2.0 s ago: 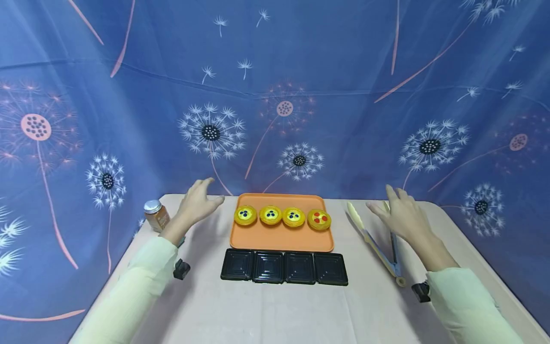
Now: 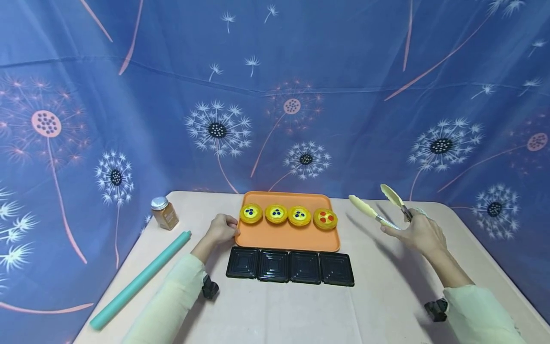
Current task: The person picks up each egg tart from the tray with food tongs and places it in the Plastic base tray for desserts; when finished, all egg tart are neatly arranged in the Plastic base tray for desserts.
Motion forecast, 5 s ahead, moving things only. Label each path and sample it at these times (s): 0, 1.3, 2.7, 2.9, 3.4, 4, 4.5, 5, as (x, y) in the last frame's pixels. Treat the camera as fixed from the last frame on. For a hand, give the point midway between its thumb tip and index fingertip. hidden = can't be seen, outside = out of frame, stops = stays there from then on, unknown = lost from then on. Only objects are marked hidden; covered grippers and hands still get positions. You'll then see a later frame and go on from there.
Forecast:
metal tongs with cream tips: (391, 214) (360, 221) (378, 225) (381, 233) (384, 250) (380, 263) stops
egg tart with red topping: (325, 219) (325, 218) (335, 224) (337, 231) (341, 249) (338, 262) stops
right hand: (401, 226) (364, 224) (382, 229) (385, 237) (390, 252) (385, 266) (384, 267) (385, 263)

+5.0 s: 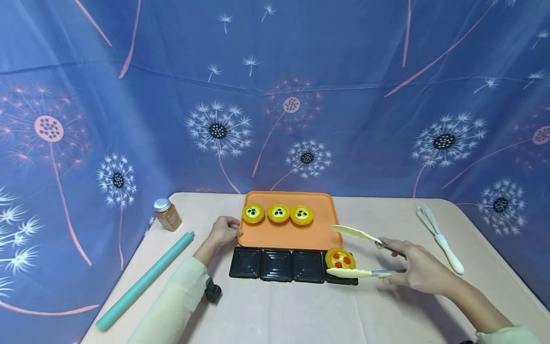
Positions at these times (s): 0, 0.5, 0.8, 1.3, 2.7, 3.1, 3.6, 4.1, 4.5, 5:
metal tongs with cream tips: (382, 259) (366, 231) (351, 219) (337, 215) (337, 211) (344, 217) (351, 239) (351, 252) (346, 260) (345, 258)
egg tart with blueberries: (302, 215) (302, 215) (302, 215) (302, 215) (304, 211) (309, 217) (312, 241) (311, 254) (309, 261) (308, 262)
right hand: (388, 261) (372, 232) (357, 221) (341, 217) (343, 213) (351, 220) (358, 243) (358, 255) (352, 263) (351, 261)

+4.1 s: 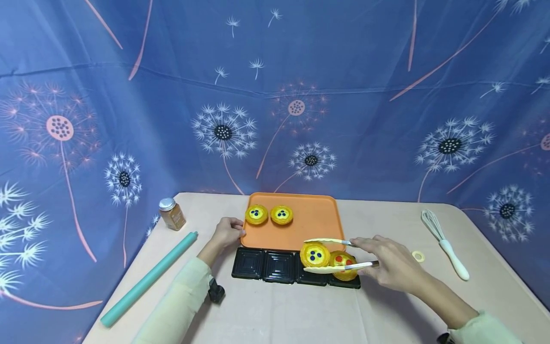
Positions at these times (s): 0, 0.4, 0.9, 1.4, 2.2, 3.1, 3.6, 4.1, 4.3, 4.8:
metal tongs with cream tips: (355, 255) (349, 263) (348, 261) (350, 252) (321, 210) (311, 217) (313, 211) (315, 206) (318, 208) (328, 216)
right hand: (361, 259) (356, 266) (354, 264) (356, 254) (326, 212) (317, 220) (319, 215) (322, 210) (325, 212) (335, 220)

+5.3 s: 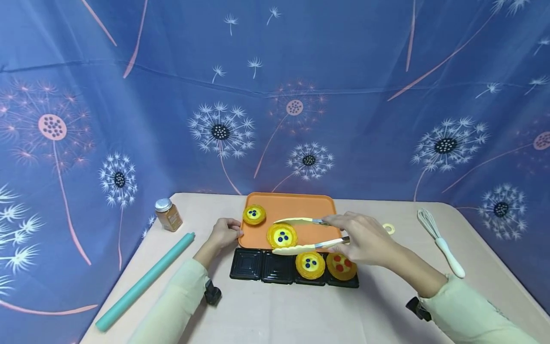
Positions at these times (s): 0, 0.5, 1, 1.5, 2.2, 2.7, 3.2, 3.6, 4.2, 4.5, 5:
metal tongs with cream tips: (326, 233) (316, 249) (313, 255) (311, 255) (320, 241) (315, 221) (302, 212) (289, 212) (281, 216) (281, 215) (285, 209)
egg tart with blueberries: (282, 237) (278, 257) (278, 262) stops
right hand: (330, 237) (322, 253) (321, 257) (319, 257) (326, 244) (324, 225) (307, 213) (295, 215) (288, 219) (288, 218) (292, 213)

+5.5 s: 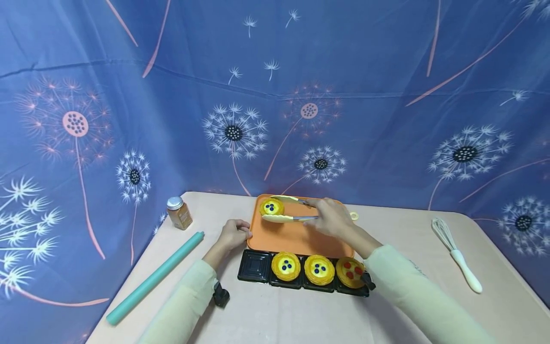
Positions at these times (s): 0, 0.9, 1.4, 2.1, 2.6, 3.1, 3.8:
metal tongs with cream tips: (302, 210) (296, 236) (289, 251) (286, 255) (294, 252) (358, 248) (414, 238)
egg tart with blueberries: (272, 208) (258, 236) (254, 256) (253, 261) stops
right hand: (308, 214) (302, 240) (295, 255) (292, 258) (304, 256) (369, 251) (422, 248)

